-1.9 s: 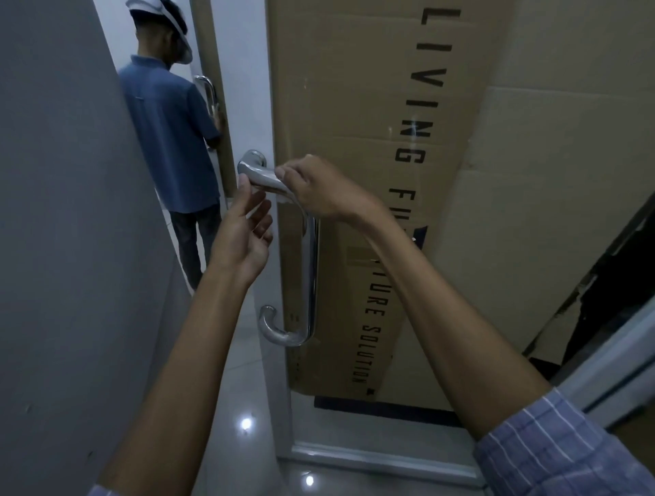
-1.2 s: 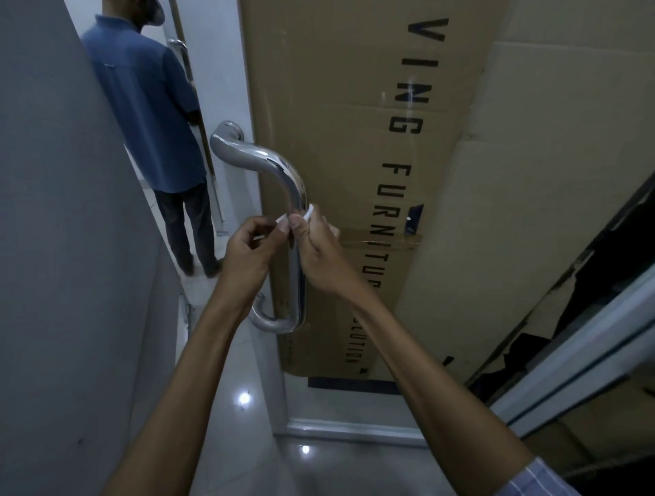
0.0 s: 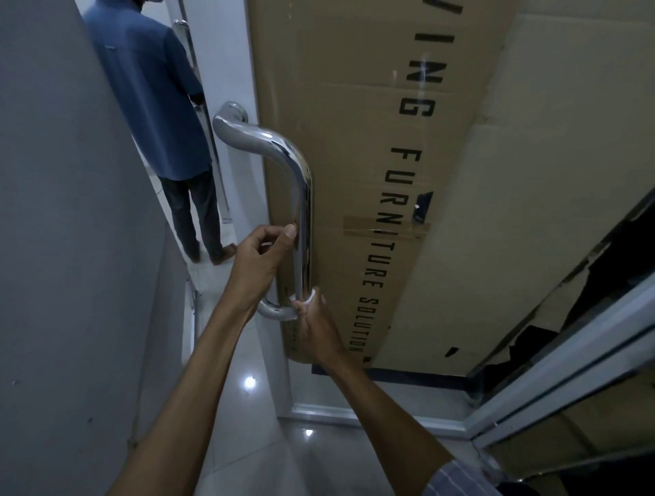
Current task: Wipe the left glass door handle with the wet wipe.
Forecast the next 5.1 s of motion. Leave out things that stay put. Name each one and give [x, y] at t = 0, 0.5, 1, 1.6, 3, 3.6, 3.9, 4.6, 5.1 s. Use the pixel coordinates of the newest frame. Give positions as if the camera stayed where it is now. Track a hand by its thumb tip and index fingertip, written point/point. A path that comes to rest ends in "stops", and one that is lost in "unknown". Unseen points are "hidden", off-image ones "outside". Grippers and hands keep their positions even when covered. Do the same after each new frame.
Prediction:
white wet wipe: [306, 299] [324, 314] [332, 192] [301, 243] [280, 331] [293, 327] [297, 322] [249, 294] [293, 303]
left hand: [290, 227]/[293, 238] [279, 298]/[287, 303] [273, 303]/[280, 302] [264, 298]/[272, 296] [252, 317]/[263, 310] [273, 317]/[274, 322] [283, 315]/[286, 316] [255, 292]/[254, 296] [289, 310]/[296, 306]
right hand: [293, 304]/[298, 301] [323, 309]/[308, 311] [352, 193]/[349, 170] [308, 264]/[296, 235] [289, 330]/[280, 345] [301, 330]/[301, 327] [297, 319]/[300, 317] [329, 289]/[311, 289] [305, 238]/[315, 221]

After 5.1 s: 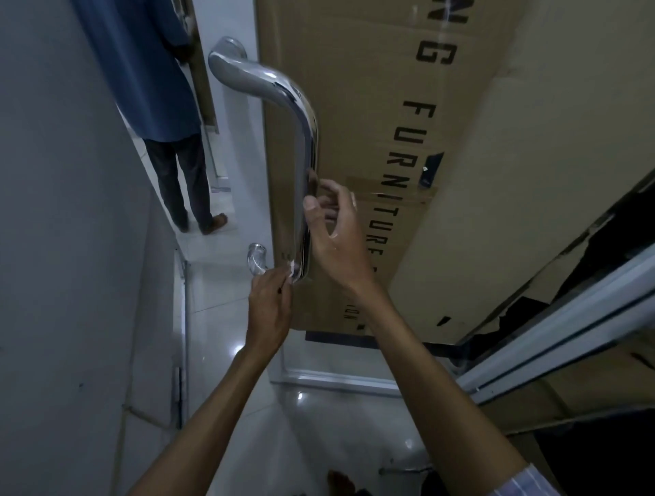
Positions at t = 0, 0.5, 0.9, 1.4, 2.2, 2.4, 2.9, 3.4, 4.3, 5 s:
white wet wipe: [292, 270] [270, 273] [268, 269] [262, 260] [260, 250] [260, 254] [257, 252] [261, 256] [265, 252] [270, 254]
left hand: [287, 277]/[295, 273] [266, 293]/[267, 265] [255, 290]/[260, 261] [259, 260]/[273, 265] [255, 249]/[262, 257] [258, 251]/[265, 268] [253, 252]/[264, 260] [256, 257]/[263, 253] [252, 268]/[266, 253] [262, 250]/[263, 260]
right hand: [309, 199]/[319, 182] [300, 192]/[303, 187] [300, 191]/[304, 192] [299, 192]/[303, 196] [301, 193]/[304, 195] [301, 193]/[303, 195] [301, 195]/[303, 197] [303, 194]/[306, 194] [335, 186]/[313, 198] [291, 263]/[283, 269]

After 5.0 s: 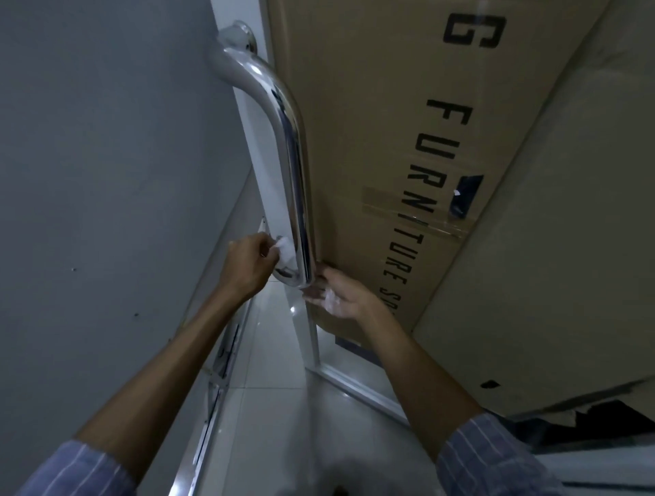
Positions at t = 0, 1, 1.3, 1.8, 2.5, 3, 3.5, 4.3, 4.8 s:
white wet wipe: [283, 251] [284, 249] [285, 249] [284, 254] [284, 260] [289, 264] [323, 276] [325, 283] [325, 288]
right hand: [306, 264]/[300, 268] [306, 242]/[288, 255] [294, 240]/[278, 253] [303, 238]/[285, 257] [295, 247]/[285, 266] [312, 244]/[302, 270] [319, 238]/[315, 282] [321, 245]/[306, 272] [339, 250]/[316, 263]

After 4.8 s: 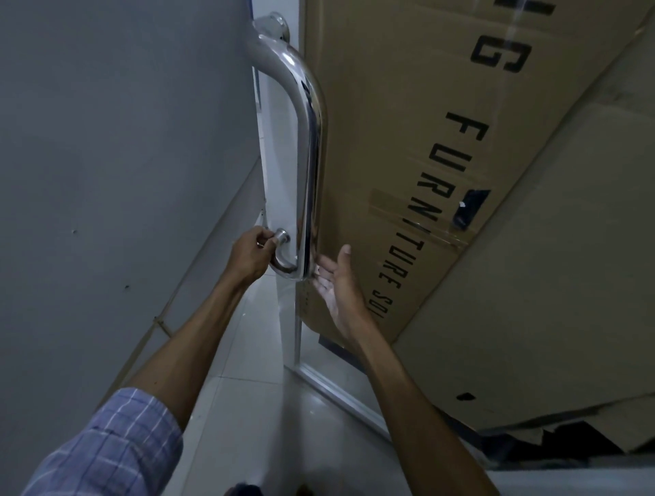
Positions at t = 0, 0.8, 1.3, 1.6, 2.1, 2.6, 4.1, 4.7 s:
white wet wipe: [322, 283] [316, 291] [325, 217] [320, 256] [307, 291] [278, 304] [275, 248] [274, 253]
left hand: [276, 237]/[275, 241] [276, 238]/[275, 244] [277, 236]/[276, 242] [277, 237]/[277, 241] [255, 255]/[261, 267] [273, 299]/[276, 301] [277, 238]/[269, 254] [282, 237]/[272, 258]
right hand: [341, 246]/[315, 258] [332, 258]/[313, 257] [311, 206]/[329, 180] [307, 251]/[321, 233] [310, 295]/[312, 278] [288, 305]/[286, 301] [331, 287]/[317, 285] [322, 293]/[307, 291]

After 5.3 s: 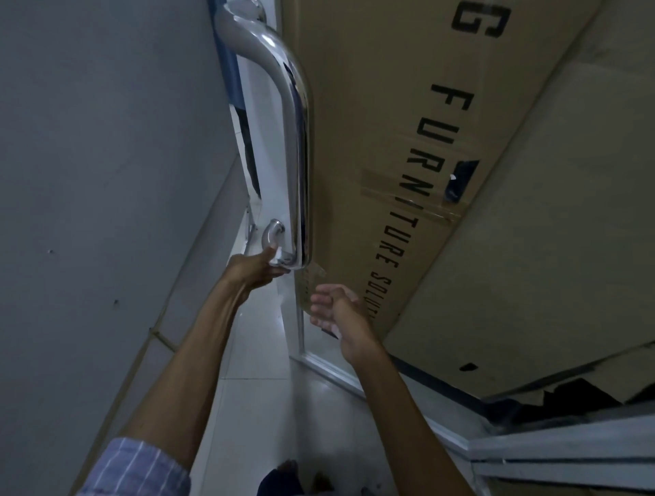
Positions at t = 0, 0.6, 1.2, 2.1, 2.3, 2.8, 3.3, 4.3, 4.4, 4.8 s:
white wet wipe: [277, 256] [284, 256] [291, 258] [300, 265] [299, 263] [290, 269] [301, 243] [283, 74] [293, 103] [301, 193]
left hand: [279, 244]/[274, 264] [280, 244]/[287, 262] [284, 251]/[299, 253] [295, 254]/[312, 270] [262, 250]/[262, 249] [270, 278]/[285, 251] [264, 276]/[288, 240] [257, 276]/[275, 227] [246, 278]/[261, 230] [244, 296]/[251, 255]
right hand: [331, 294]/[316, 293] [327, 296]/[313, 295] [336, 300]/[323, 298] [294, 262]/[302, 263] [296, 267]/[304, 261] [286, 269]/[285, 265] [299, 250]/[317, 233] [276, 81]/[301, 72] [279, 106]/[298, 101] [284, 194]/[295, 197]

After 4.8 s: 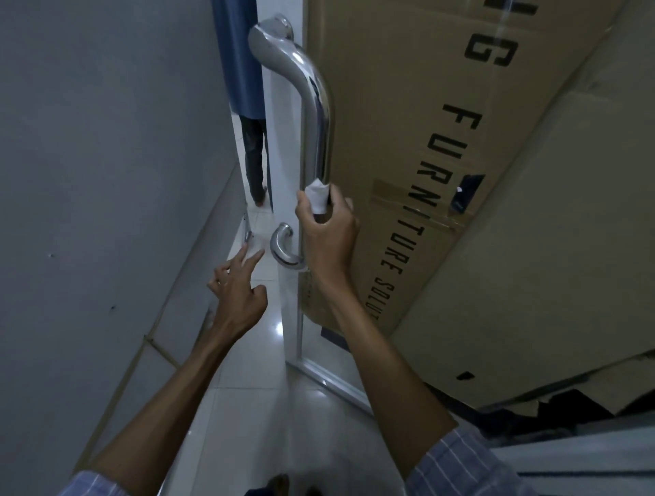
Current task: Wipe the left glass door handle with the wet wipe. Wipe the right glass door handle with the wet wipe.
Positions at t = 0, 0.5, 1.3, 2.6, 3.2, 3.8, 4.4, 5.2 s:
white wet wipe: [317, 196] [309, 308] [261, 285] [262, 146] [325, 122] [386, 122] [439, 128] [435, 98]
left hand: [256, 293]/[263, 254] [262, 301]/[270, 268] [237, 285]/[248, 275] [242, 151]/[248, 147] [302, 127]/[311, 126] [369, 113]/[380, 112] [428, 121]/[442, 122] [447, 104]/[455, 103]
right hand: [302, 196]/[311, 200] [302, 308]/[295, 311] [256, 282]/[257, 279] [259, 139]/[264, 142] [324, 118]/[325, 118] [384, 120]/[385, 121] [437, 125]/[441, 126] [437, 97]/[438, 101]

